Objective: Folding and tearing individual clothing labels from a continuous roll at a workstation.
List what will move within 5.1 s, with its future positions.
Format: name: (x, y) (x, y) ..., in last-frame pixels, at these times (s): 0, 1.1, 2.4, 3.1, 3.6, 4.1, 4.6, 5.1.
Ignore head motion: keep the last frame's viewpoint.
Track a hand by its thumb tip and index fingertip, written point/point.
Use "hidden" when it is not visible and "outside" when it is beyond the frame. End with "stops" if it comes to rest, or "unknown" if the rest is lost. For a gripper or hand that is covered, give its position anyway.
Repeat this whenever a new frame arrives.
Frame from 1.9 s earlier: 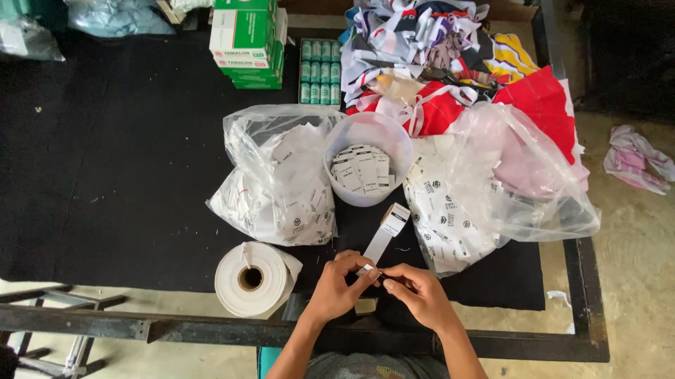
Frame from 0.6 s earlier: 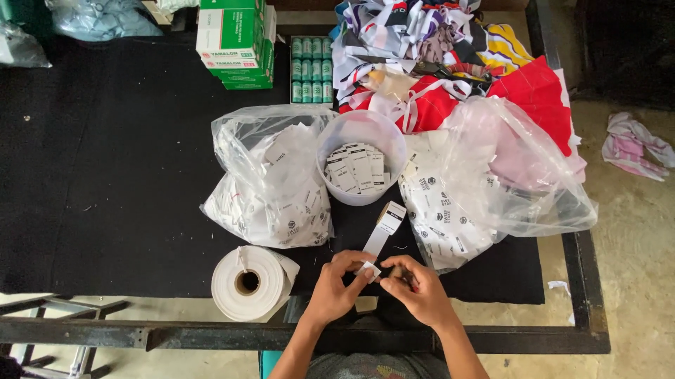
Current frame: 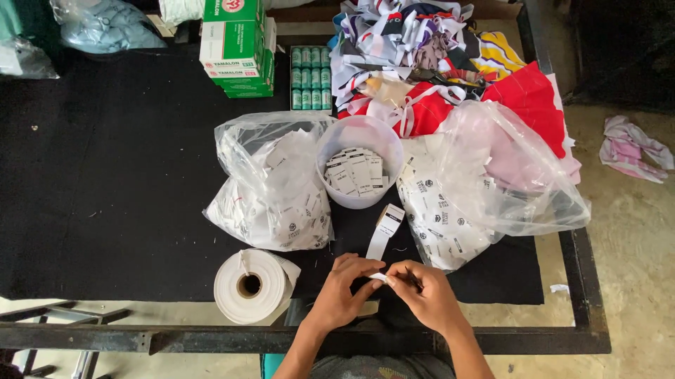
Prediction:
green and red thread snips: (410, 281) (421, 244) hidden (412, 250) stops
right hand: (389, 279)/(387, 287) (410, 247)/(412, 222) (388, 270)/(385, 262) (385, 275)/(380, 263) (387, 274)/(381, 261) (386, 274)/(382, 266) (386, 276)/(385, 262) (387, 277)/(384, 274)

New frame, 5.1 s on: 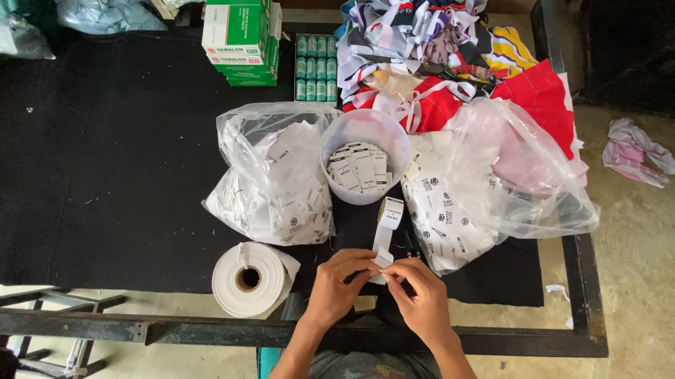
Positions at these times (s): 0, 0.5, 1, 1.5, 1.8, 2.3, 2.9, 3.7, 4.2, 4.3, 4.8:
green and red thread snips: (412, 248) (412, 248) (412, 248) (412, 248) (412, 248) (412, 248) (412, 248) (412, 248) (414, 257) (415, 257) (419, 271)
left hand: (373, 272)/(380, 268) (382, 274)/(386, 269) (371, 275)/(373, 261) (361, 266)/(365, 264) (379, 279)/(377, 264) (379, 276)/(382, 273) (379, 277)/(382, 274) (375, 276)/(379, 273) (380, 273)/(379, 271) (378, 272)/(380, 275) (378, 269)/(380, 265)
right hand: (387, 276)/(384, 273) (392, 275)/(388, 273) (391, 276)/(388, 275) (390, 279)/(386, 277) (389, 278)/(384, 276) (386, 280)/(383, 274) (388, 280)/(383, 275) (389, 285)/(385, 279) (406, 272)/(411, 267) (410, 273)/(413, 261) (421, 271)/(418, 268)

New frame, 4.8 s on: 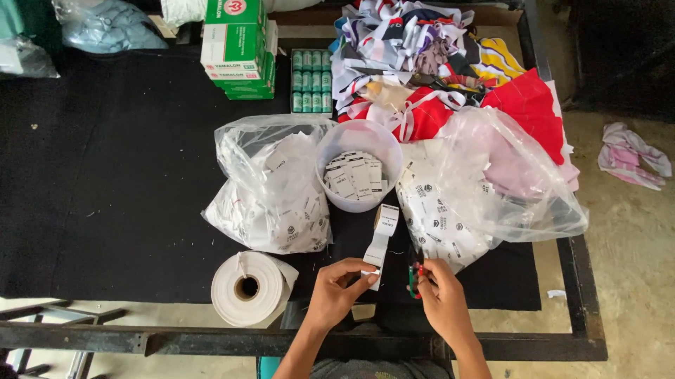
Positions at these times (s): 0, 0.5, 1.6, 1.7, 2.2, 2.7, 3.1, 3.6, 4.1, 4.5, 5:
green and red thread snips: (416, 277) (401, 268) (386, 279) stops
right hand: (419, 277)/(415, 275) (400, 276)/(393, 262) (388, 284)/(382, 287) (389, 285)/(382, 286) (389, 286)/(383, 286) (388, 284)/(384, 289) (388, 284)/(384, 290) (387, 284)/(383, 289) (386, 285)/(386, 294) (388, 285)/(382, 288) (387, 284)/(382, 289)

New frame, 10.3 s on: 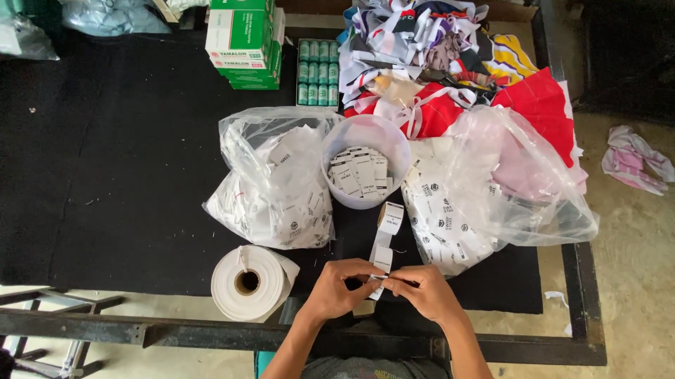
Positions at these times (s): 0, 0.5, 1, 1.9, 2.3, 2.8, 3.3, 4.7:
green and red thread snips: (387, 277) (388, 277) (389, 276) (399, 277) (413, 265) (425, 268) stops
stack of cut white labels: hidden hidden hidden (376, 279) (379, 276) (379, 268) (387, 258) (371, 264)
left hand: (381, 282)/(387, 273) (381, 282)/(387, 272) (381, 281)/(387, 272) (380, 281)/(385, 262) (383, 278)/(384, 268) (384, 284)/(374, 279) (373, 278)/(373, 268) (364, 255)/(364, 266)
right hand: (381, 282)/(392, 298) (381, 281)/(394, 298) (381, 281)/(390, 297) (399, 286)/(396, 272) (410, 282)/(412, 254) (391, 273)/(385, 267) (398, 272)/(395, 268) (384, 285)/(379, 277)

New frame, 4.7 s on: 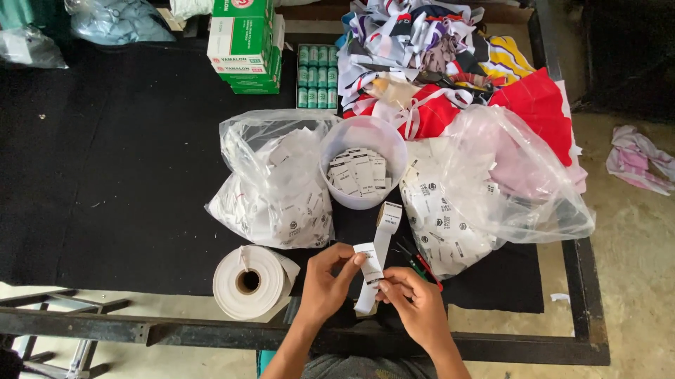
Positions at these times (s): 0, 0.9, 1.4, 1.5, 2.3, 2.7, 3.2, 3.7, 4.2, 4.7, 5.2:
stack of cut white labels: (369, 263) (377, 171) (378, 169) (377, 171) hidden hidden hidden hidden hidden hidden hidden
left hand: (362, 254)/(362, 266) (371, 158)/(366, 162) (381, 165)/(378, 163) (378, 164)/(371, 165) (364, 193)/(370, 183) (367, 256)/(375, 265) (368, 267)/(382, 275) (379, 280)/(377, 279) (375, 266)/(376, 253) (375, 268)/(375, 259) (373, 271)/(371, 266)
right hand: (382, 285)/(378, 277) (450, 266)/(441, 260) (445, 265)/(438, 262) (446, 266)/(438, 263) (445, 267)/(437, 264) (372, 326)/(361, 309) (382, 313)/(366, 310) (391, 255)/(383, 249) (387, 267)/(390, 254) (384, 269)/(382, 259) (386, 268)/(384, 253)

